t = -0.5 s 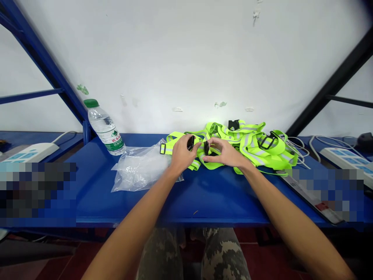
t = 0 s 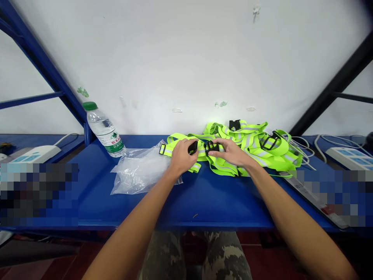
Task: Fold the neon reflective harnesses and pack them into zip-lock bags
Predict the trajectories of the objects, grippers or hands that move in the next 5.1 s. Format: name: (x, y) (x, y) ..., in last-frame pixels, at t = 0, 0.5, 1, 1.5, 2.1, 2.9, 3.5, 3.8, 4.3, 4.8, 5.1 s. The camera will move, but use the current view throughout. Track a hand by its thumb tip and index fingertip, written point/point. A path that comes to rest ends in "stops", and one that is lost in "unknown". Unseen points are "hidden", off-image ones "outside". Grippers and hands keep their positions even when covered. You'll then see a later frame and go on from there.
neon reflective harness: (202, 152) (205, 152) (205, 161) (205, 145) (200, 151) (203, 149) (204, 149) (204, 148) (205, 149) (208, 151) (209, 151)
left hand: (198, 148)/(199, 141) (195, 143)/(196, 140) (206, 146)/(204, 140) (191, 135)/(189, 130) (200, 143)/(197, 135) (201, 155)/(199, 135) (204, 153)/(203, 136) (204, 153)/(201, 136) (202, 154)/(204, 137) (207, 158)/(204, 137) (209, 159)/(207, 139)
right hand: (208, 154)/(209, 148) (215, 147)/(214, 143) (211, 153)/(210, 151) (223, 132)/(238, 133) (202, 154)/(200, 141) (221, 147)/(208, 144) (223, 145)/(210, 143) (223, 146)/(211, 145) (223, 150)/(215, 149) stops

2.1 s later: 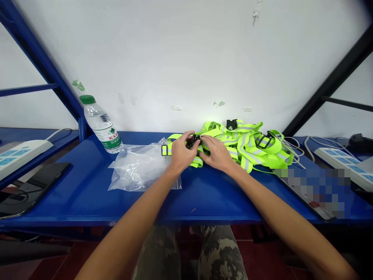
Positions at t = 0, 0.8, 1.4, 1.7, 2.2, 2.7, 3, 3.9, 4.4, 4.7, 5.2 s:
neon reflective harness: (198, 149) (201, 146) (202, 146) (202, 146) (203, 147) (206, 149) (206, 148) (207, 153) (205, 155) (204, 151) (193, 146)
left hand: (198, 141)/(196, 133) (199, 153)/(197, 133) (202, 150)/(201, 134) (202, 150)/(200, 133) (200, 151)/(202, 135) (204, 155)/(202, 135) (207, 157)/(205, 137) (210, 167)/(213, 135) (188, 148)/(189, 141) (171, 146)/(169, 144) (170, 123)/(172, 124)
right hand: (200, 152)/(198, 139) (218, 145)/(206, 142) (220, 143)/(208, 141) (220, 144)/(209, 143) (220, 148)/(212, 146) (221, 148)/(213, 145) (222, 148)/(214, 146) (217, 148)/(208, 146) (225, 154)/(221, 149) (233, 156)/(238, 152) (199, 175)/(205, 173)

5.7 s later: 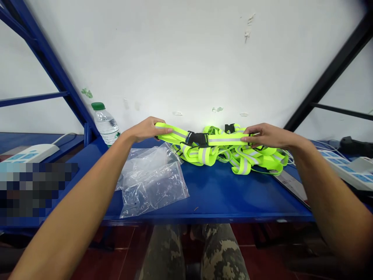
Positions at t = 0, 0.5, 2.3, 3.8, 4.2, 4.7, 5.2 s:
neon reflective harness: (200, 145) (207, 135) (212, 141) (214, 131) (214, 97) (205, 153) (209, 150)
clear zip-lock bag: (154, 189) (154, 189) (161, 171) (149, 169) stops
left hand: (174, 131)/(169, 135) (179, 121)/(172, 122) (170, 160)/(176, 152) (178, 119)/(178, 119) (172, 97)/(168, 87) (193, 161)/(185, 146) (199, 164)/(204, 147)
right hand: (239, 142)/(243, 141) (246, 123)/(252, 118) (215, 122)/(216, 118) (256, 107)/(251, 117) (260, 86)/(253, 92) (224, 144)/(226, 152) (224, 152)/(222, 153)

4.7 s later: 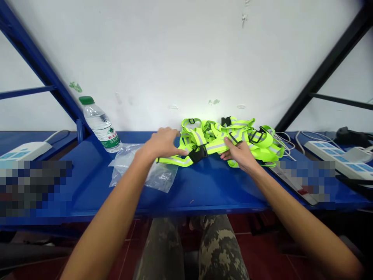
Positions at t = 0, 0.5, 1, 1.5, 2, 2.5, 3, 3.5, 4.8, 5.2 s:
left hand: (188, 156)/(181, 141) (195, 158)/(200, 141) (194, 152)/(199, 139) (203, 162)/(204, 150) (203, 158)/(204, 152) (201, 157)/(206, 147) (206, 152)/(201, 141) (194, 157)/(196, 153) (201, 163)/(202, 142) (196, 160)/(205, 150)
right hand: (220, 137)/(222, 146) (220, 146)/(218, 147) (222, 144)/(223, 141) (224, 155)/(228, 143) (219, 150)/(223, 149) (215, 149)/(219, 155) (215, 154)/(209, 144) (204, 160)/(196, 152) (206, 160)/(200, 158) (207, 161)/(201, 155)

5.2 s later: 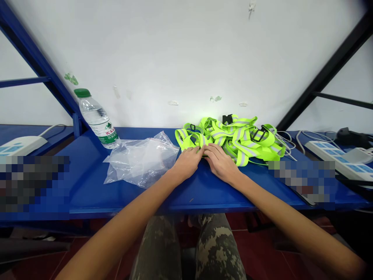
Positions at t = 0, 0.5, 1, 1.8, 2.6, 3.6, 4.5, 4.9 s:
neon reflective harness: (196, 143) (200, 147) (199, 146) (200, 152) (199, 152) (197, 154) (199, 152) (200, 153)
left hand: (196, 158)/(205, 149) (202, 157)/(203, 153) (203, 155)/(203, 150) (202, 158)/(202, 154) (203, 149)/(199, 153) (198, 142)/(198, 142) (192, 139)/(191, 144) (197, 143)/(197, 141)
right hand: (208, 159)/(201, 153) (208, 162)/(203, 149) (211, 159)/(203, 145) (206, 160)/(204, 149) (205, 156)/(203, 150) (200, 165)/(201, 158) (199, 148)/(201, 154) (199, 146)/(202, 154)

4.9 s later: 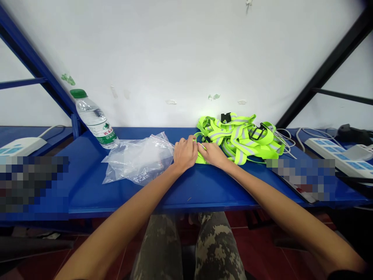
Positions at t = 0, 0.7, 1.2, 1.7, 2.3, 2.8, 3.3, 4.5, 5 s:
left hand: (195, 142)/(195, 140) (192, 144)/(192, 142) (195, 138)/(192, 144) (194, 139)/(193, 142) (197, 138)/(195, 142) (197, 138)/(198, 141) (197, 132)/(197, 139) stops
right hand: (197, 145)/(200, 153) (196, 166)/(196, 151) (200, 149)/(202, 153) (199, 146)/(197, 145) (197, 147)/(196, 145) (194, 158)/(196, 143) (194, 157)/(197, 149) (197, 157)/(199, 147) (197, 155)/(200, 149)

